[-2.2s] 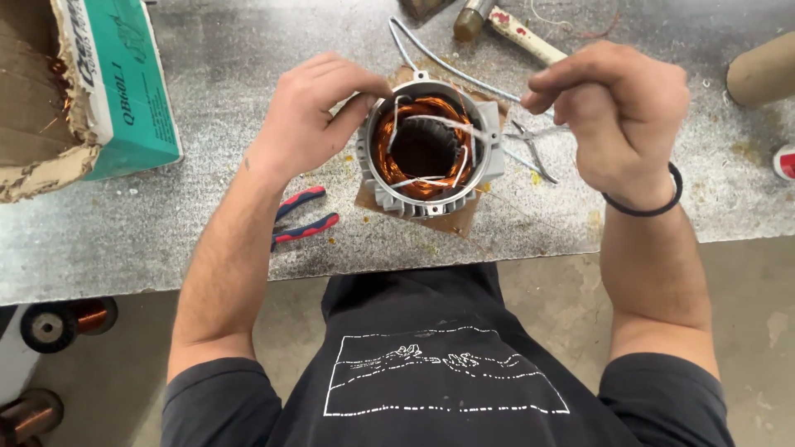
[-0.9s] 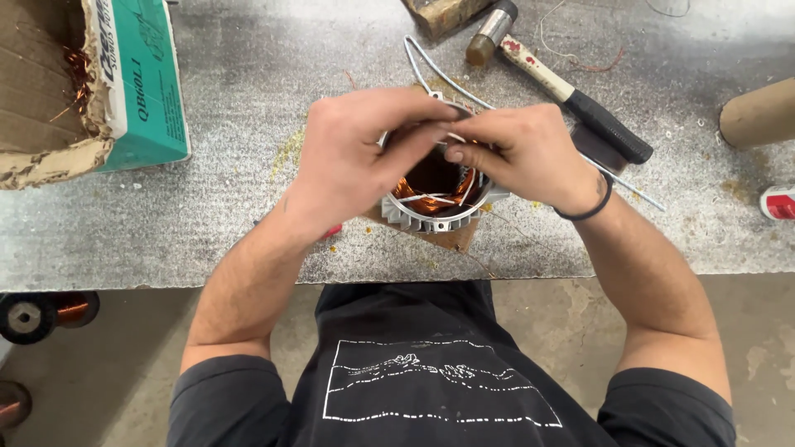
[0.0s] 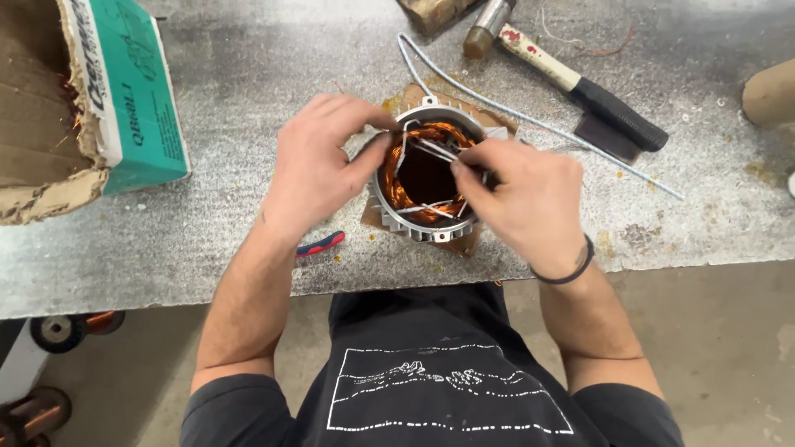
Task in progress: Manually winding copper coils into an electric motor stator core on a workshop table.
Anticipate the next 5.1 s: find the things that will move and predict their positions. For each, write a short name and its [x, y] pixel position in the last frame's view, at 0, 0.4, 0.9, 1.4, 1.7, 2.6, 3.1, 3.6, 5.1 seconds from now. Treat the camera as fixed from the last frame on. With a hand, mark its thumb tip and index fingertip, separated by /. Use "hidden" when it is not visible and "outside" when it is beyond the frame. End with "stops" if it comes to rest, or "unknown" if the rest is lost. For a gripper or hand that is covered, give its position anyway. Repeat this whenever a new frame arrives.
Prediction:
white-sleeved copper lead wire: [435, 150] [437, 153] [440, 148] [441, 147] [435, 138] [397, 139] [367, 158] [390, 187] [410, 192]
left hand: [385, 141]/[389, 127] [397, 146]/[393, 136] [397, 153]/[391, 139] [394, 148]/[396, 125] [401, 149]/[403, 135] [342, 158]/[339, 155] [291, 210]/[288, 201] [351, 282]/[356, 264] [411, 200]/[409, 180]
right hand: [453, 167]/[464, 159] [462, 156]/[477, 159] [469, 147]/[483, 156] [468, 160]/[482, 168] [460, 149]/[467, 142] [439, 138]/[441, 126] [434, 135]/[441, 130] [437, 144]/[434, 142] [482, 195]/[454, 181]

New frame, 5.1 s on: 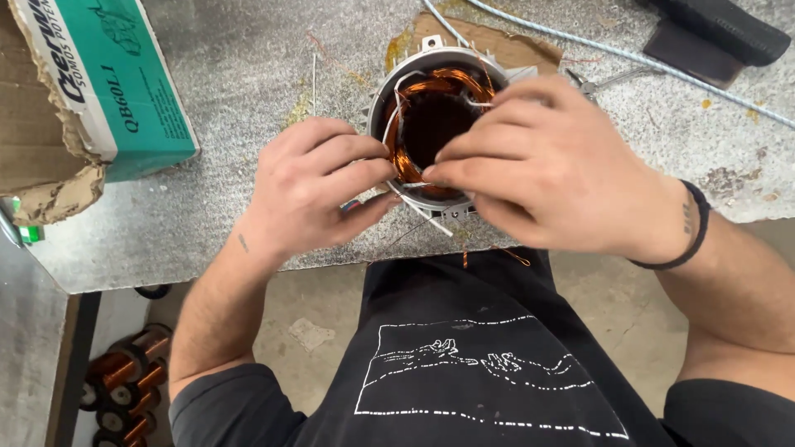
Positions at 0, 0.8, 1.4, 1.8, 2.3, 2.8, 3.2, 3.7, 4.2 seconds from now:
white-sleeved copper lead wire: [390, 181] [366, 151] [365, 128] [370, 118] [384, 151] [406, 174] [401, 172] [408, 166] [439, 177]
left hand: [394, 190]/[385, 169] [346, 149]/[325, 141] [340, 105]/[323, 108] [332, 96]/[315, 111] [349, 141]/[346, 140] [375, 168]/[391, 161] [367, 156]/[388, 146] [369, 141]/[375, 136] [377, 169]/[372, 159]
right hand: [475, 181]/[433, 169] [542, 171]/[530, 165] [528, 185]/[516, 173] [524, 192]/[515, 178] [519, 198]/[509, 181] [472, 202]/[468, 181] [485, 199]/[466, 179] [503, 201]/[475, 179] [515, 207]/[483, 189]

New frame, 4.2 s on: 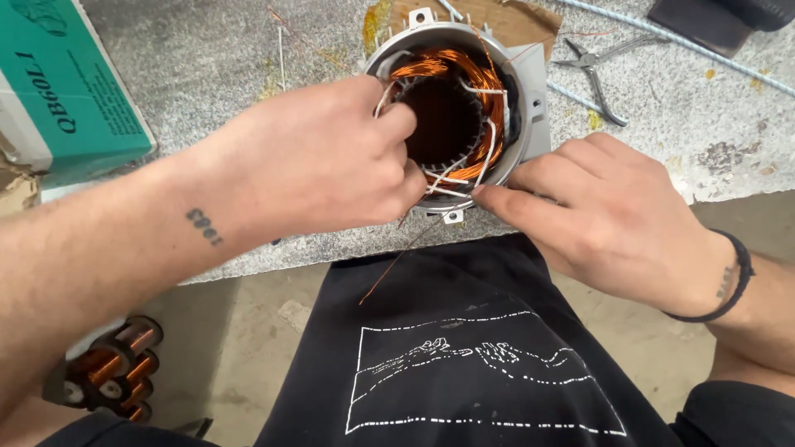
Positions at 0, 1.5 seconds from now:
white-sleeved copper lead wire: [435, 181] [439, 207]
left hand: [362, 172]/[356, 162] [407, 196]/[454, 188]
right hand: [520, 213]/[485, 196] [494, 223]/[497, 208]

